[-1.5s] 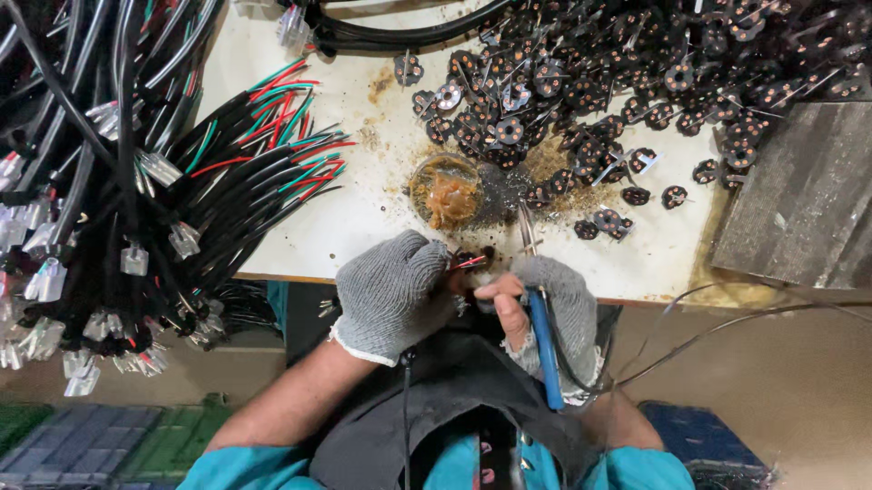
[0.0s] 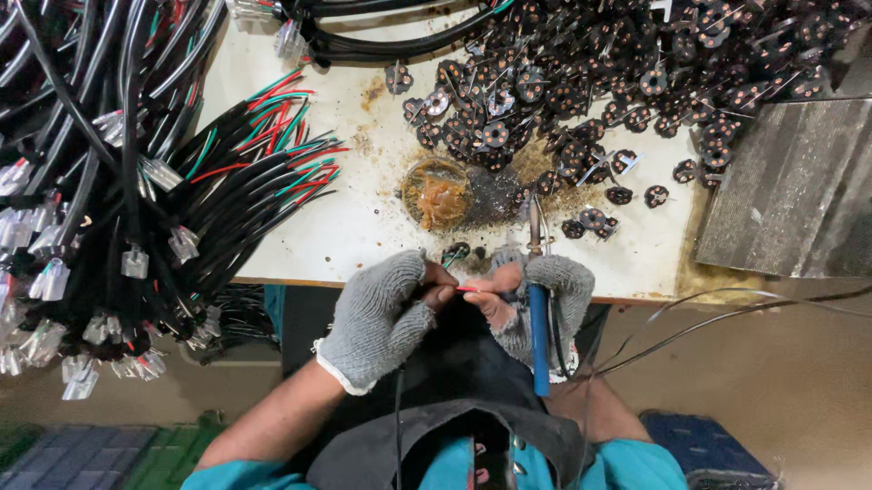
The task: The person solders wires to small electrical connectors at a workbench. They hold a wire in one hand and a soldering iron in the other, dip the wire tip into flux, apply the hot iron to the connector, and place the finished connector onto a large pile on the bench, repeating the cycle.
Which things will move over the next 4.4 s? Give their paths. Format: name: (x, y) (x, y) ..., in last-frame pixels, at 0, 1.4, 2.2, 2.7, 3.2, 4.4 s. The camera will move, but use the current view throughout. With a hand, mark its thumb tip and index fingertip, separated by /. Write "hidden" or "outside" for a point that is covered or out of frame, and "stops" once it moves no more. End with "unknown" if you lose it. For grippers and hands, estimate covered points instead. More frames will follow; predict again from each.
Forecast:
blue-handled soldering iron: (538, 299) (541, 293) (536, 294) (518, 309) (492, 294) (506, 346)
black cable with red and green wires: (433, 283) (365, 209) (353, 226) (440, 295) (432, 278) (434, 273)
small round black connector: (459, 250) (377, 155) (365, 177) (479, 287) (442, 267) (445, 263)
left hand: (446, 294)/(445, 288) (396, 214)/(378, 208) (389, 235)/(373, 235) (434, 344)/(428, 322) (428, 286)/(423, 268) (439, 289)/(432, 271)
right hand: (478, 296)/(533, 273) (487, 272)/(509, 268) (476, 273)/(496, 265) (469, 292)/(475, 281) (457, 279)/(468, 269) (477, 329)/(480, 323)

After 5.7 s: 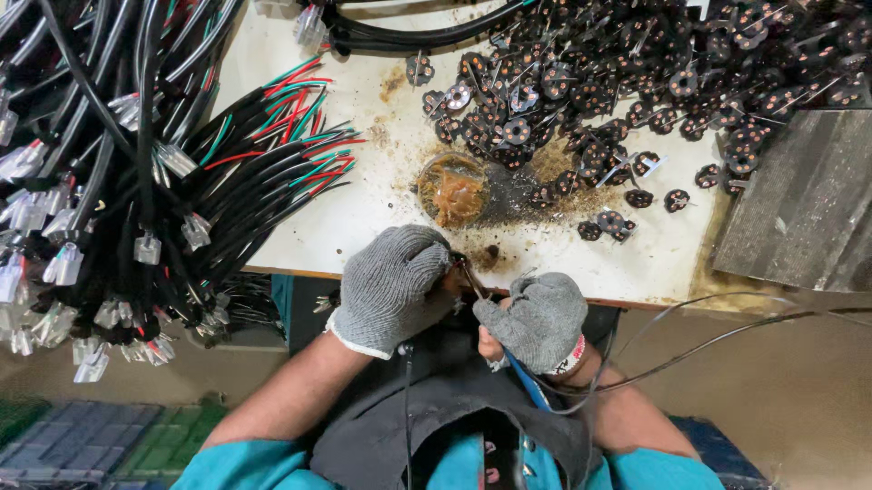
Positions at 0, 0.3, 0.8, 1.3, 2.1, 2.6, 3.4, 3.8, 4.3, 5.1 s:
blue-handled soldering iron: (507, 343) (512, 343) (513, 344) (592, 266) (559, 285) (508, 273) (534, 290) (532, 290) (540, 307) (532, 300)
black cable with red and green wires: (446, 268) (445, 268) (446, 268) (449, 267) (449, 266) (450, 265) (450, 266) (452, 268) (451, 271) (405, 279)
small round black connector: (456, 259) (456, 258) (457, 258) (457, 257) (456, 257) (459, 257) (459, 258) (461, 258) (463, 260) (474, 273)
small round black connector: (589, 230) (589, 230) (589, 230) (555, 239) (500, 253) (477, 255) (492, 257) (496, 249) stops
left hand: (451, 283)/(443, 265) (453, 276)/(442, 263) (457, 274)/(445, 264) (453, 272)/(441, 264) (448, 269)/(442, 259) (453, 276)/(442, 267) (452, 272)/(441, 265) (452, 279)/(444, 264) (453, 278)/(443, 263) (411, 296)/(408, 265)
right hand: (488, 330)/(484, 317) (489, 327)/(485, 313) (489, 326)/(483, 309) (551, 235)/(572, 224) (509, 265)/(523, 250) (505, 258)/(495, 243) (496, 265)/(506, 260) (484, 270)/(494, 261) (476, 281)/(494, 243) (468, 286)/(488, 259)

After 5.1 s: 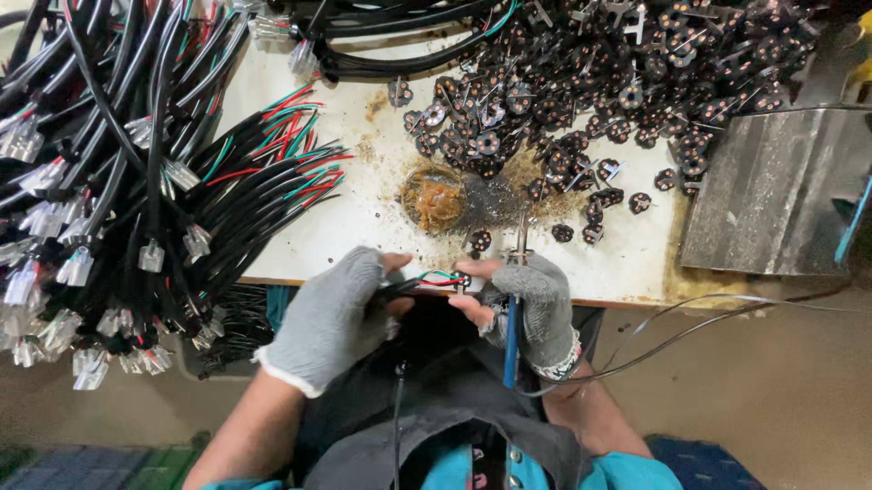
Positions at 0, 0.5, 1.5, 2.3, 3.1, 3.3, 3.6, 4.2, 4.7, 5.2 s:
blue-handled soldering iron: (515, 302) (497, 323) (569, 318) (519, 321) (525, 311) (525, 316) (534, 303) (512, 291) (526, 327) (518, 347)
black cable with red and green wires: hidden hidden (414, 305) (433, 331) (425, 302) (427, 298) (368, 267) (366, 219) (428, 277) (436, 277)
small round black connector: (480, 240) (480, 240) (480, 240) (480, 240) (480, 240) (480, 240) (480, 240) (471, 252) (456, 261) (458, 265)
left hand: (401, 306)/(398, 277) (566, 241)/(575, 191) (359, 340)/(357, 324) (431, 357)/(423, 329) (434, 320)/(428, 309) (444, 313)/(432, 304) (405, 264)/(391, 264) (398, 227)/(379, 223) (446, 284)/(436, 274) (448, 286)/(434, 271)
right hand: (455, 292)/(472, 264) (486, 253)/(491, 235) (495, 299)/(501, 275) (462, 322)/(479, 303) (458, 307)/(471, 303) (464, 311)/(471, 299) (485, 281)/(490, 273) (473, 273)/(486, 266) (492, 344)/(502, 288) (487, 329)/(490, 318)

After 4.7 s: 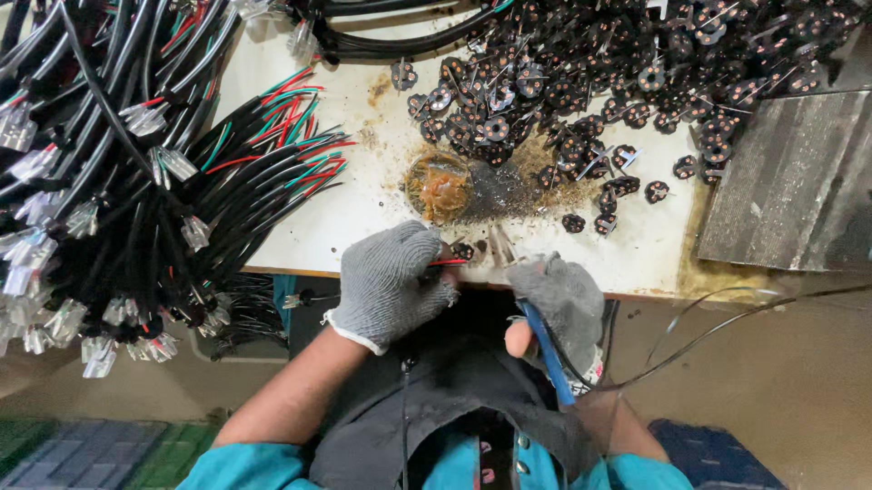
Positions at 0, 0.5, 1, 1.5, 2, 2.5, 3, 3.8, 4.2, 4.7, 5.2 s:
blue-handled soldering iron: (533, 318) (524, 339) (510, 344) (508, 339) (523, 337) (517, 342) (517, 342) (535, 278) (529, 268) (537, 274) (541, 285)
black cable with red and green wires: (433, 267) (442, 267) (442, 268) (445, 266) (444, 263) (446, 264) (447, 266) (449, 260) (450, 260) (443, 272) (435, 283)
left hand: (451, 273)/(442, 263) (454, 275)/(440, 260) (459, 280)/(441, 260) (460, 277)/(444, 257) (457, 270)/(441, 260) (462, 276)/(446, 260) (462, 274)/(445, 261) (460, 268)/(443, 259) (460, 269)/(440, 263) (456, 284)/(448, 268) (453, 297)/(444, 286)
right hand: (498, 336)/(510, 278) (493, 319)/(497, 308) (483, 318)/(497, 328) (486, 317)/(484, 320) (499, 319)/(495, 298) (498, 322)/(493, 308) (493, 318)/(492, 321) (490, 272)/(492, 255) (476, 264)/(492, 240) (470, 266)/(488, 269) (478, 291)/(523, 265)

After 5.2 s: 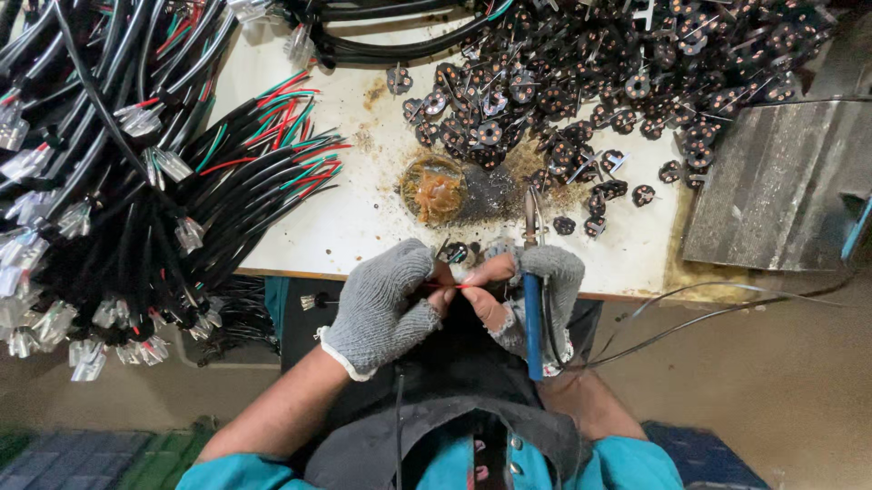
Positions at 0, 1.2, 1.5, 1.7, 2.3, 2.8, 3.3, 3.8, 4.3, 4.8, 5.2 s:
blue-handled soldering iron: (533, 286) (526, 286) (514, 303) (507, 304) (492, 284) (491, 280) (510, 314) (501, 330) (493, 335) (502, 332) (495, 337)
black cable with red and green wires: (429, 284) (372, 207) (410, 294) (427, 297) (430, 262) stops
small round black connector: (455, 252) (383, 164) (462, 277) (474, 285) (442, 250) stops
left hand: (447, 298)/(437, 287) (395, 214)/(379, 213) (431, 311)/(423, 306) (439, 322)/(430, 310) (427, 277)/(424, 258) (430, 275)/(421, 261) (435, 261)/(426, 254) (438, 264)/(426, 257) (442, 261)/(430, 253) (438, 265)/(430, 253) (440, 268)/(431, 253)
right hand: (471, 293)/(515, 266) (473, 263)/(497, 264) (457, 288)/(466, 264) (458, 287)/(461, 267) (457, 268)/(459, 249) (457, 268)/(461, 247) (468, 312)/(486, 272) (476, 316)/(474, 294) (479, 320)/(466, 302) (477, 321)/(475, 298) (478, 317)/(479, 316)

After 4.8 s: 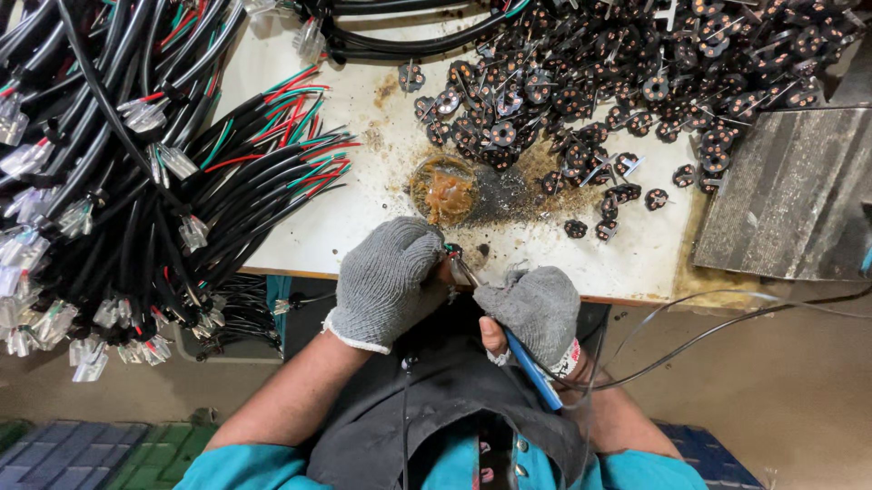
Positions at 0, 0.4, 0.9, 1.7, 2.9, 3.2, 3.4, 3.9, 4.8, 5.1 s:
blue-handled soldering iron: (507, 333) (498, 338) (502, 336) (577, 315) (500, 295) (517, 282) (534, 299) (498, 297) (499, 280) (508, 276)
small round black connector: (606, 229) (606, 229) (606, 229) (537, 272) (488, 241) (489, 240) (490, 238) (490, 238) hidden hidden
right hand: (482, 322)/(480, 299) (482, 317)/(482, 316) (481, 321)/(479, 299) (547, 273)/(559, 267) (480, 277)/(481, 265) (488, 262)/(488, 252) (494, 266)/(501, 260) (470, 271)/(464, 261) (498, 254)/(488, 240) (483, 269)/(479, 259)

